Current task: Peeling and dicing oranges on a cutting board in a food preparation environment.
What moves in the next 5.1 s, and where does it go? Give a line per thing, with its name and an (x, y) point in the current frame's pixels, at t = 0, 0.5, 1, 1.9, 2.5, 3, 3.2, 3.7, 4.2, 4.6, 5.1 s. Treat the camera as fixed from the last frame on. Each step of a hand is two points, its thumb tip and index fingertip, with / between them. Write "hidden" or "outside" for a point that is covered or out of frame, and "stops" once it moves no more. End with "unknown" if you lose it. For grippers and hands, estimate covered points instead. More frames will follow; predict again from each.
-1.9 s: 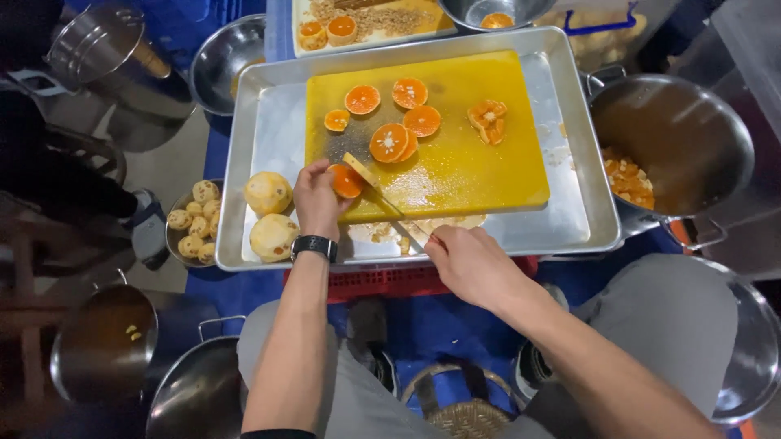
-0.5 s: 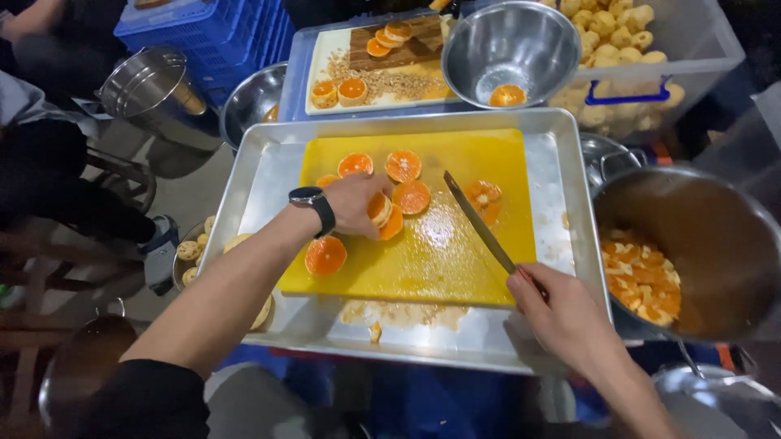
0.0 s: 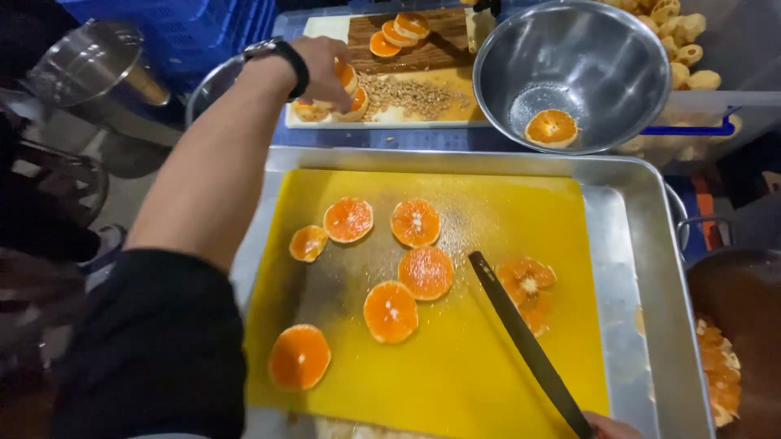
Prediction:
kitchen knife: (547, 372) (530, 384) (492, 412) (506, 423) outside outside outside outside outside outside outside
stack of orange slices: (344, 79) (348, 86) (339, 97) stops
peeled orange half: (299, 357) (299, 357) (300, 349) (308, 304) stops
round orange slice: (390, 312) (390, 312) (390, 312) (390, 319) (417, 368) (418, 363) (414, 364) (417, 363) (418, 362) (387, 339) (418, 359)
left hand: (348, 114)/(348, 65) (345, 123)/(345, 77) (300, 359)/(292, 329) (390, 336)/(399, 292) (409, 364)/(419, 334) (399, 349)/(420, 334) (396, 348)/(418, 333) (394, 348)/(418, 332) (394, 346)/(421, 330) (387, 338)/(397, 316) (416, 363)/(396, 334)

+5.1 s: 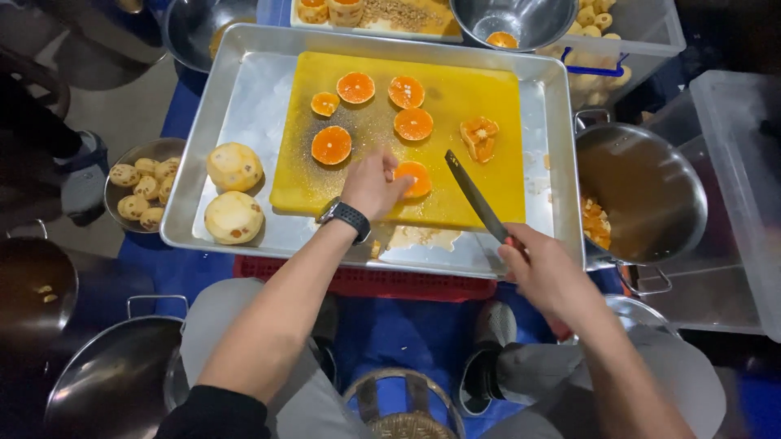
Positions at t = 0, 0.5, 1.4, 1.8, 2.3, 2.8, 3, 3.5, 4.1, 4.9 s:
kitchen knife: (487, 215) (452, 222) (463, 233) (425, 207) (509, 263) (485, 221) (471, 216) (450, 207) (461, 232) (471, 223)
round orange slice: (411, 179) (414, 183) (409, 180) (411, 180) (419, 180) (433, 178) (432, 177) (430, 177) (429, 179) (419, 177)
left hand: (410, 182)/(394, 168) (411, 197)/(408, 179) (411, 201)/(402, 186) (408, 200)/(401, 188) (424, 197)/(405, 189) (433, 203)/(422, 157) (431, 198)/(423, 162) (426, 190)/(424, 170) (419, 191)/(415, 173) (409, 194)/(411, 179)
right hand: (501, 252)/(499, 232) (467, 250)/(462, 232) (482, 274)/(475, 261) (441, 235)/(437, 228) (534, 309)/(526, 289) (489, 253)/(487, 243) (480, 244)/(476, 232) (459, 238)/(455, 227) (469, 271)/(467, 255) (480, 257)/(475, 247)

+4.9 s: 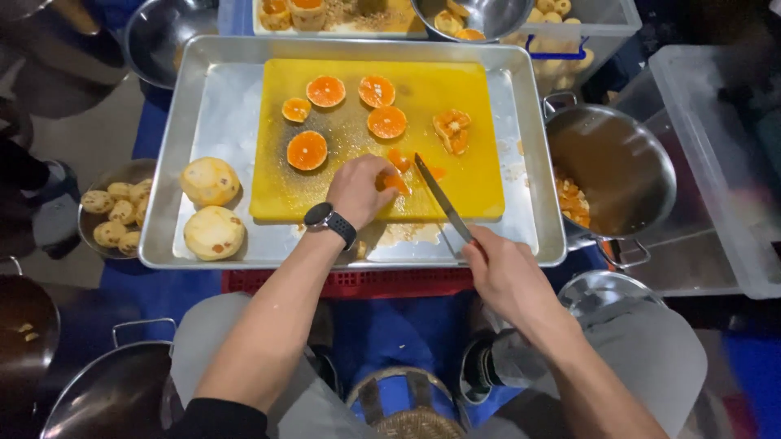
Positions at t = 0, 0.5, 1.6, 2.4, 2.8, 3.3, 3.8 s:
kitchen knife: (451, 213) (451, 188) (428, 190) (446, 207) (396, 181) (475, 218) (449, 188)
round orange slice: (397, 173) (438, 158) hidden hidden hidden hidden hidden
round orange slice: (387, 122) (388, 123) (376, 168) (377, 163) (377, 160) (378, 163) (390, 159)
left hand: (390, 191)/(390, 177) (378, 144)/(365, 116) (379, 180)/(374, 161) (376, 181)/(370, 167) (379, 179)/(373, 172) (356, 186)/(385, 140) (390, 181)/(380, 161)
right hand: (463, 246)/(458, 237) (468, 212)/(460, 203) (451, 216)/(446, 204) (469, 235)/(463, 233) (416, 204)/(413, 201) (509, 249)/(496, 238) (460, 216)/(457, 204)

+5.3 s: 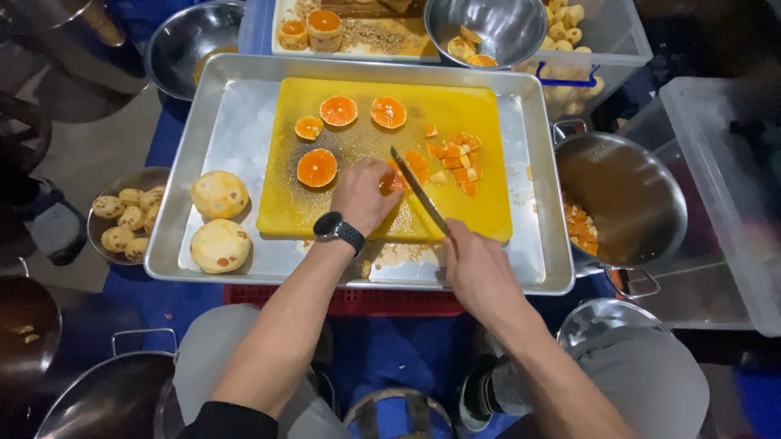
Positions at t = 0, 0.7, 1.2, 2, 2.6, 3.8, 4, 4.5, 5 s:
kitchen knife: (431, 209) (433, 205) (522, 185) (473, 203) (462, 217) (448, 218) stops
round orange slice: (408, 172) (408, 166) (422, 162) hidden hidden hidden hidden hidden hidden
seedy orange slice: (388, 112) (388, 112) (388, 112) (387, 114) (371, 183) (381, 192) stops
left hand: (401, 194)/(392, 178) (393, 187)/(389, 178) (412, 183)/(409, 169) (382, 134)/(382, 96) (371, 203)/(379, 168) (362, 199)/(394, 186) stops
right hand: (448, 238)/(443, 225) (454, 236)/(447, 230) (531, 221)/(528, 210) (493, 227)/(483, 218) (491, 235)/(477, 226) (479, 239)/(471, 226) (481, 246)/(470, 232) stops

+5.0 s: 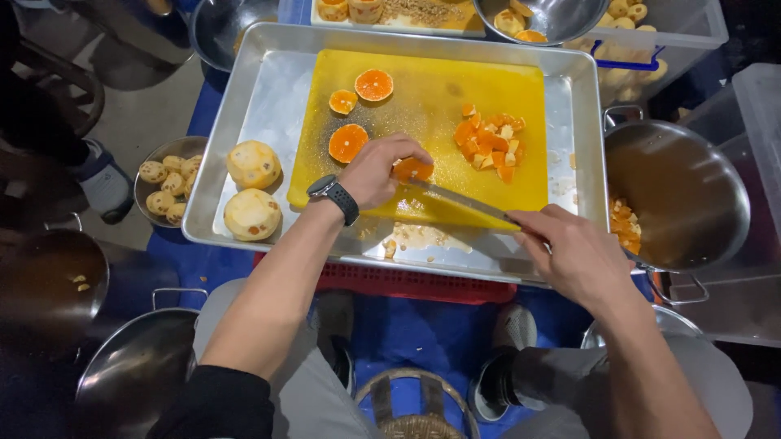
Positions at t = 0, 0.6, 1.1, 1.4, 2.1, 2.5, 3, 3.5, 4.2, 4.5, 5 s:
kitchen knife: (482, 207) (486, 207) (476, 219) (476, 220) (472, 244) (473, 215) (476, 198) (452, 187) (451, 199) (422, 168) (514, 238)
seedy orange slice: (414, 167) (412, 169) (411, 172) (410, 171) (404, 144) (403, 135) (417, 155) stops
left hand: (387, 176)/(427, 165) (395, 176)/(423, 167) (401, 174)/(420, 167) (401, 173)/(418, 168) (400, 154)/(405, 130) (400, 150)/(402, 123) (414, 167)/(415, 147) (417, 167)/(416, 156) (413, 171)/(410, 160) (414, 171)/(409, 161) (393, 167)/(427, 126)
right hand: (517, 237)/(507, 221) (515, 233)/(506, 219) (511, 239)/(500, 226) (512, 239)/(501, 226) (508, 265)/(496, 253) (495, 246)/(492, 233) (496, 230)/(491, 217) (466, 211)/(465, 204) (469, 228)/(468, 220) (436, 191)/(438, 191) (538, 270)/(529, 267)

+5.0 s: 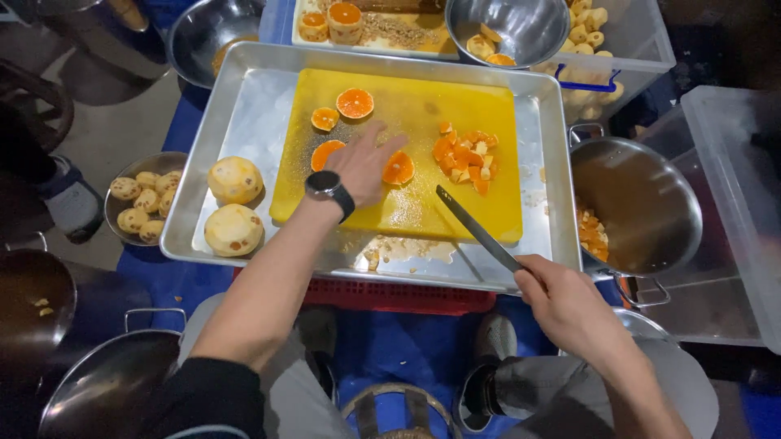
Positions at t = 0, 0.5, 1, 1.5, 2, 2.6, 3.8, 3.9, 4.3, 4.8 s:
kitchen knife: (491, 244) (453, 195) (436, 206) (435, 202) (431, 210) (438, 207) (550, 186) (551, 186) (506, 195) (440, 196)
seedy orange slice: (395, 168) (400, 169) (404, 171) (404, 170) (403, 170) (406, 166) (423, 160) stops
left hand: (373, 178)/(405, 139) (404, 189)/(391, 162) (407, 187)/(401, 162) (406, 180)/(401, 166) (399, 184)/(394, 175) (398, 181)/(392, 171) (446, 133)/(453, 129) (445, 131)/(453, 126) (387, 241)/(390, 222) (332, 186)/(327, 155)
right hand: (514, 274)/(506, 271) (467, 219)/(462, 215) (451, 232)/(448, 225) (446, 228)/(444, 232) (449, 237)/(445, 240) (457, 235)/(454, 235) (558, 215)/(549, 214) (559, 216)/(551, 214) (525, 226)/(519, 219) (459, 217)/(455, 211)

